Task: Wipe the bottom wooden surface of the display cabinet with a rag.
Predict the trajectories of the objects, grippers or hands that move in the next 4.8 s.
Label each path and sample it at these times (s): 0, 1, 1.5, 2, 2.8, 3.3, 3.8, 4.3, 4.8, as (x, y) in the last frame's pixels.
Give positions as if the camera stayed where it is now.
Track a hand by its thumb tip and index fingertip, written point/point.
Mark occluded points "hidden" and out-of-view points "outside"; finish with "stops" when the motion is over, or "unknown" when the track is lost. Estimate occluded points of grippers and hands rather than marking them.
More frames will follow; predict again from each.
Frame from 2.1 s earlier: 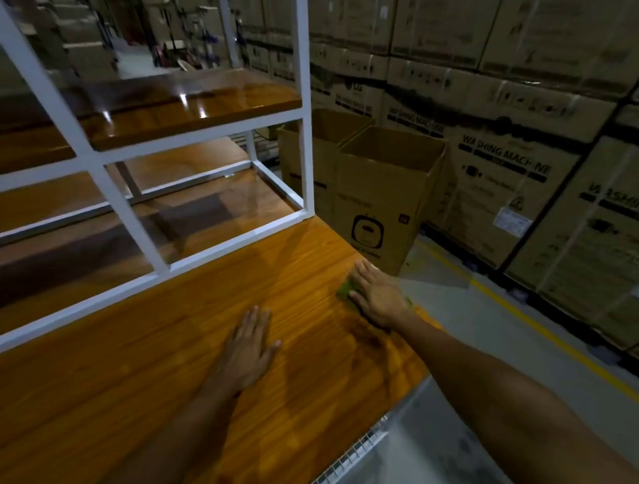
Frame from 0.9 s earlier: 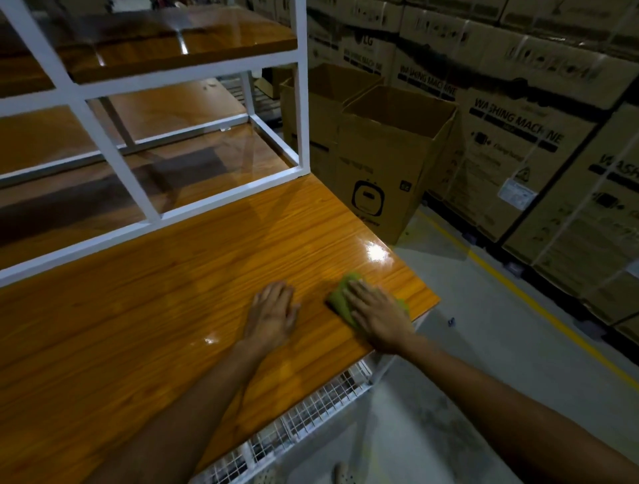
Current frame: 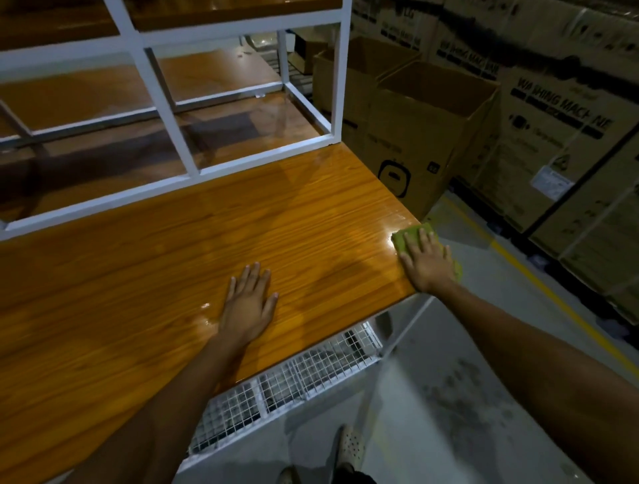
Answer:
green rag: (424, 251) (369, 260) (410, 253) (414, 250) (399, 235) (376, 262) (333, 219) (354, 195) (363, 188)
left hand: (276, 292)/(266, 269) (290, 275)/(280, 247) (288, 275)/(279, 248) (289, 276)/(278, 249) (277, 255)/(268, 237) (281, 241)/(273, 222) (288, 216)/(281, 202) (287, 215)/(280, 201) (288, 206)/(286, 188)
right hand: (402, 249)/(409, 233) (346, 260)/(351, 240) (385, 249)/(395, 230) (395, 248)/(401, 228) (376, 231)/(385, 213) (353, 266)/(356, 240) (313, 225)/(317, 204) (330, 190)/(341, 176) (341, 185)/(351, 172)

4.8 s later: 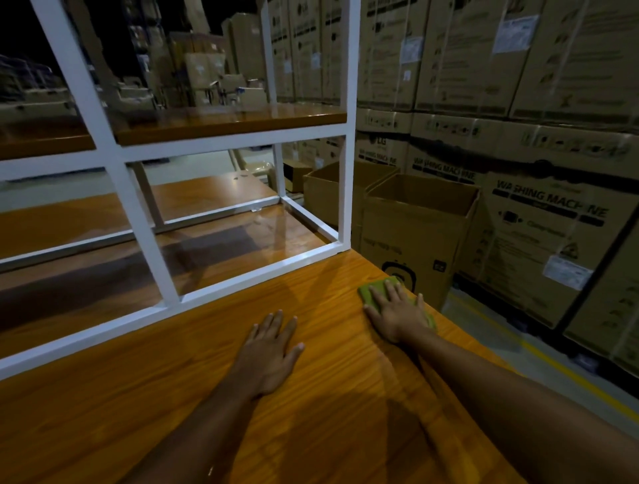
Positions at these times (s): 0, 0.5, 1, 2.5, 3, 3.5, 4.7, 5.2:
green rag: (392, 302) (313, 295) (317, 278) (235, 327) (283, 375) outside outside outside
left hand: (302, 341)/(295, 312) (276, 311)/(269, 295) (251, 323)/(243, 305) (161, 382)/(158, 363) (140, 472)/(135, 432) outside outside outside
right hand: (366, 301)/(372, 283) (294, 308)/(293, 286) (293, 279)/(305, 262) (205, 336)/(217, 312) (247, 386)/(259, 352) outside/(281, 467) outside outside

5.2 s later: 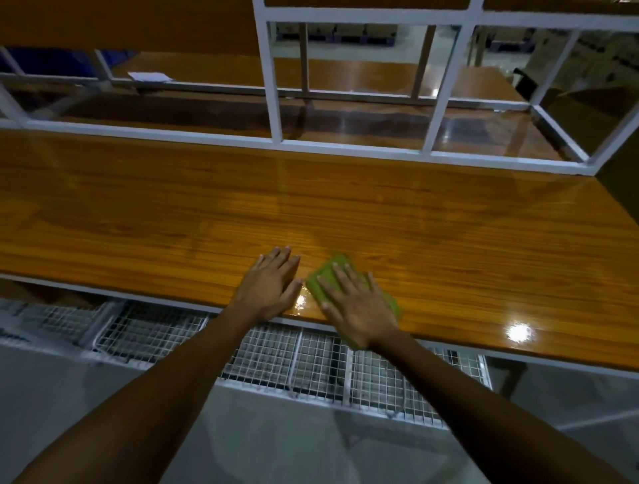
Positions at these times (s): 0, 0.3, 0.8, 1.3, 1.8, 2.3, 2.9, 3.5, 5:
green rag: (348, 295) (367, 259) (375, 288) (279, 289) (317, 232) (401, 245) (363, 242) (343, 204) (406, 171)
left hand: (301, 277)/(295, 253) (275, 274)/(275, 253) (258, 274)/(261, 252) (239, 264)/(242, 246) (258, 240)/(261, 223) (278, 224)/(282, 212) (289, 217)/(291, 206) (295, 203)/(290, 196) (307, 179)/(304, 170)
right hand: (321, 300)/(319, 271) (341, 256)/(347, 235) (351, 285)/(351, 260) (249, 296)/(249, 271) (291, 229)/(302, 211) (376, 236)/(392, 220) (339, 240)/(350, 222) (321, 202)/(330, 187) (387, 165)/(401, 157)

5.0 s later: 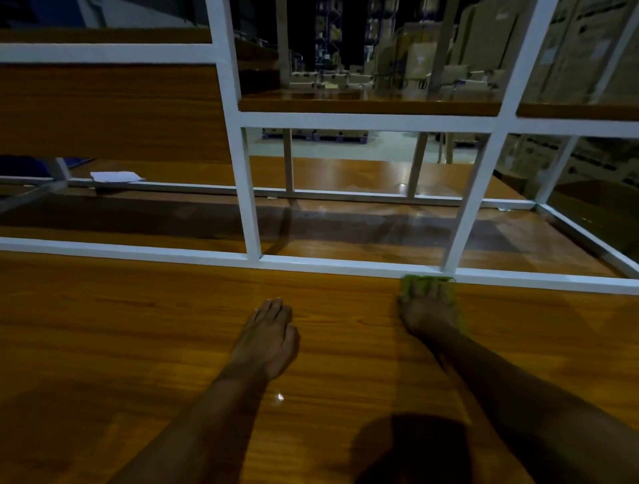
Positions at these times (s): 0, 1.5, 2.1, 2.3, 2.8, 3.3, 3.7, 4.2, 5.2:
green rag: (428, 297) (314, 292) (322, 307) (252, 332) (342, 367) outside outside outside outside
left hand: (295, 321)/(290, 302) (223, 313)/(226, 302) (212, 363)/(222, 333) (199, 378)/(211, 345) (175, 457)/(187, 404) outside/(154, 444) outside outside outside
right hand: (403, 291)/(418, 276) (284, 285)/(307, 270) (291, 305)/(306, 286) (216, 339)/(227, 315) (305, 369)/(313, 337) outside outside/(146, 470) outside outside

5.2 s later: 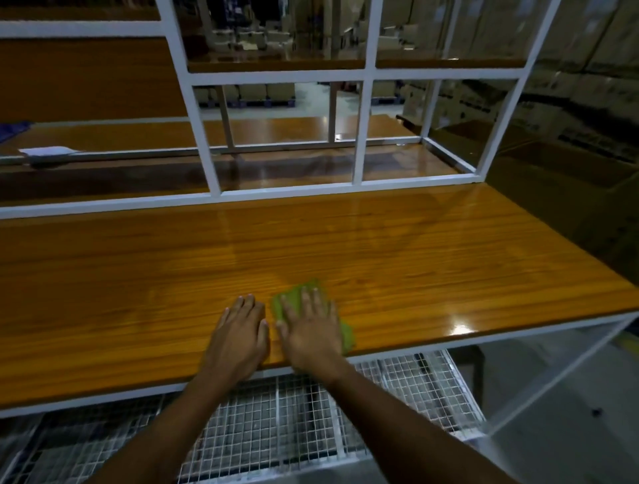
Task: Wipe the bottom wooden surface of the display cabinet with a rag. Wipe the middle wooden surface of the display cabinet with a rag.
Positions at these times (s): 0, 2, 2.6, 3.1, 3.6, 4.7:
green rag: (310, 315) hidden (535, 22) (497, 53) (471, 64) (462, 63)

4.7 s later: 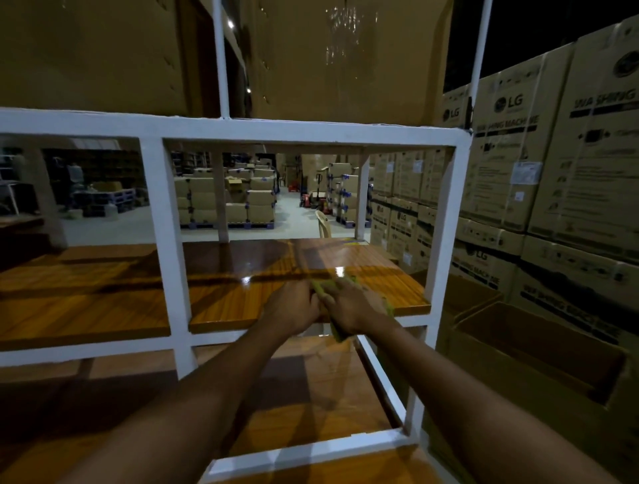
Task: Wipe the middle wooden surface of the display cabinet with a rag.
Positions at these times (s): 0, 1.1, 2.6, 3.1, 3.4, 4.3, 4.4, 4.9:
green rag: (341, 304) (355, 289) (217, 301) (233, 310) (140, 324) (156, 325) (162, 315) (137, 327)
left hand: (317, 293)/(315, 303) (257, 306)/(252, 289) (170, 325)/(168, 319) (147, 329)/(160, 317) (109, 329)/(122, 317) (50, 337)/(65, 307) (53, 336)/(66, 307) outside
right hand: (323, 290)/(319, 297) (321, 278)/(326, 292) (198, 301)/(199, 300) (223, 305)/(228, 303) (137, 327)/(163, 298) (118, 306)/(136, 314) (121, 304)/(138, 306) (109, 304)/(127, 304)

